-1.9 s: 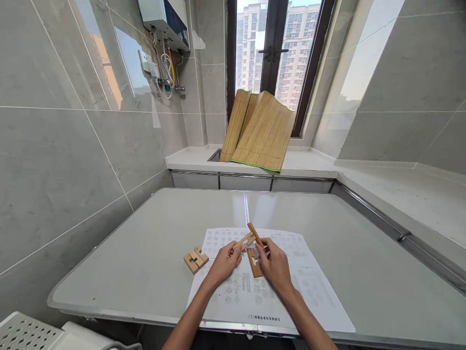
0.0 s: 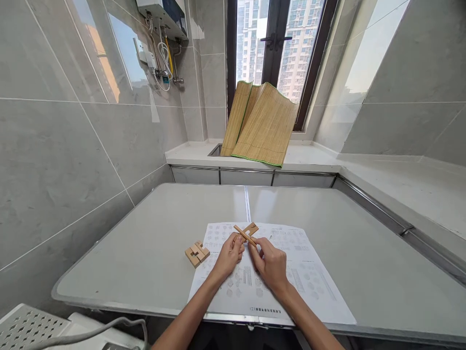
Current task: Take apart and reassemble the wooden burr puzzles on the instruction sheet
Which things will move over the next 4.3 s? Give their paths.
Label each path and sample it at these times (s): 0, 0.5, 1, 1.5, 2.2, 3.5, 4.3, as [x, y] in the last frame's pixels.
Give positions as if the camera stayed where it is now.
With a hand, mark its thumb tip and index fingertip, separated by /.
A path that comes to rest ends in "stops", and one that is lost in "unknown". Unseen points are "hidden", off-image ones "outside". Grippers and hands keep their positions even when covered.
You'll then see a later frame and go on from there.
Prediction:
flat notched wooden slat with dark mark: [247, 233] [247, 236] [246, 237] [244, 239] [251, 254] [251, 238] [252, 237]
flat brown wooden puzzle slat: [245, 235] [246, 238] [245, 239] [243, 239] [257, 255] [248, 241] [248, 242]
left hand: [244, 237]/[245, 246] [245, 240]/[246, 248] [244, 243]/[246, 249] [243, 241]/[247, 249] [255, 252]/[254, 264] [243, 241]/[247, 249] [245, 241]/[249, 251]
right hand: [255, 247]/[250, 246] [254, 246]/[251, 248] [252, 248]/[250, 251] [253, 247]/[250, 243] [254, 243]/[247, 247] [253, 245]/[255, 255] [253, 245]/[251, 254]

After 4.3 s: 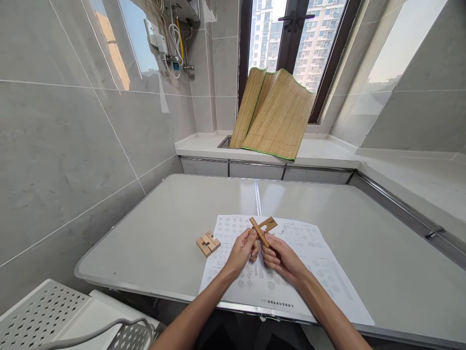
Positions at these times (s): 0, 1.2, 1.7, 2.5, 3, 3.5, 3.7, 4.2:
flat notched wooden slat with dark mark: [264, 227] [251, 221] [250, 220] [256, 224] [254, 223] [252, 222] [250, 221] [255, 221]
flat brown wooden puzzle slat: [259, 232] [252, 228] [250, 227] [256, 231] stops
brown wooden slat with side notch: hidden hidden [258, 245] [278, 228] [285, 234] [279, 236] [274, 239] [272, 227]
right hand: [265, 236]/[262, 244] [259, 244]/[262, 237] [257, 247]/[263, 248] [275, 230]/[275, 234] [281, 227]/[278, 231] [279, 231]/[280, 226] [281, 227]/[275, 229] [279, 227]/[273, 231]

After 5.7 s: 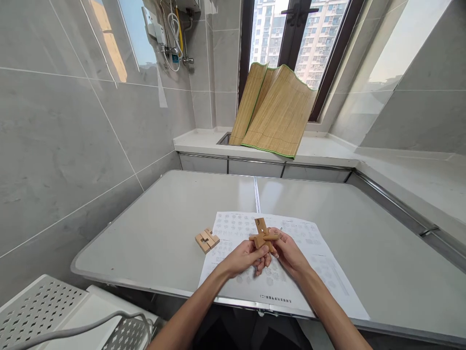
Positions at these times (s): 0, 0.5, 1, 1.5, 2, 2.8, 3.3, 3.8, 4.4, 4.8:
flat notched wooden slat with dark mark: [263, 234] [267, 230] [304, 217] [311, 225] [315, 224] stops
flat brown wooden puzzle slat: [263, 237] [266, 231] [304, 215] [311, 223] [315, 223] stops
brown wooden slat with side notch: [264, 239] [267, 232] [304, 217] [312, 225] [316, 225] stops
pale notched wooden block: [202, 243] [202, 243] [202, 243] [202, 243] [202, 243] [207, 240] [261, 261] [253, 265] [249, 264] [251, 269]
pale wooden block with narrow neck: [208, 240] [208, 240] [208, 240] [208, 240] [208, 240] [212, 236] [265, 260] [263, 268] stops
pale C-notched wooden block: [213, 236] [213, 236] [213, 236] [213, 236] [214, 235] [216, 233] [273, 259] [272, 263] [269, 264] [269, 267]
left hand: [270, 246]/[273, 258] [269, 241]/[276, 253] [272, 247]/[277, 260] [272, 247]/[276, 259] [241, 234]/[243, 234] [221, 239]/[214, 224] [277, 277]/[277, 248] [267, 285]/[259, 257] [258, 285]/[253, 254] [258, 287]/[253, 255]
right hand: [269, 231]/[268, 238] [271, 228]/[272, 234] [313, 212]/[313, 216] [328, 228]/[325, 229] [307, 262]/[304, 262] [307, 261]/[301, 261] [307, 260]/[302, 260] [307, 262]/[302, 262] [278, 277]/[275, 268] [272, 282]/[270, 272]

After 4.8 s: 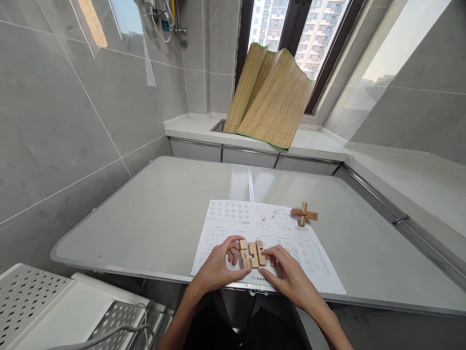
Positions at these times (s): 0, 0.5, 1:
pale C-notched wooden block: [261, 253] [260, 250] [250, 258]
right hand: [263, 267]/[262, 258] [267, 254]/[260, 246] [259, 262]/[256, 256]

